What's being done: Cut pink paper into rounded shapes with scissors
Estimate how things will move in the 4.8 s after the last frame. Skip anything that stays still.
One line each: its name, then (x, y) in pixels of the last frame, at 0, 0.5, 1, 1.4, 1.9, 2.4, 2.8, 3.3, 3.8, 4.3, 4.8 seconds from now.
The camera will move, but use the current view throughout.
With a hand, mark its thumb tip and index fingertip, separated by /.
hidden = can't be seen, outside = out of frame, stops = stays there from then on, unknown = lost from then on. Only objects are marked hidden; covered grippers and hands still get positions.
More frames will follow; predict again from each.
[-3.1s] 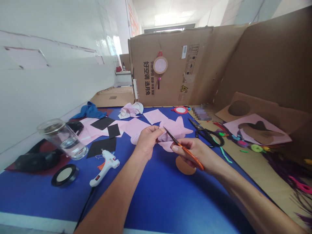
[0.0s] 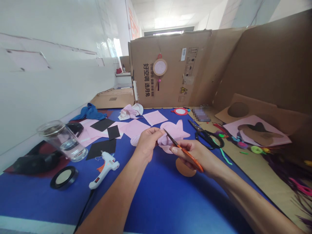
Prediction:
right hand: (168, 152)/(176, 155) (168, 152)/(177, 155) (168, 153)/(177, 155) (169, 153)/(177, 155) (169, 152)/(177, 154) (173, 145)/(172, 153) (171, 146)/(172, 154) (170, 146)/(172, 154) (168, 148)/(172, 154) stops

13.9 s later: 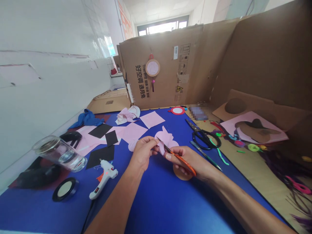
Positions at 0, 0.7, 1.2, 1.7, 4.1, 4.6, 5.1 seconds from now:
orange-handled scissors: (174, 153) (174, 154) (175, 154) (184, 149) (174, 154) stops
left hand: (160, 141)/(157, 144) (161, 140)/(158, 143) (161, 141)/(158, 143) (153, 135)/(149, 139) (155, 138)/(152, 139) (157, 138)/(153, 140) (160, 139)/(156, 141)
right hand: (163, 158)/(173, 162) (164, 158)/(175, 161) (165, 159)/(174, 161) (172, 152)/(175, 152) (168, 155)/(167, 161) (169, 155)/(168, 160) (166, 162)/(175, 163)

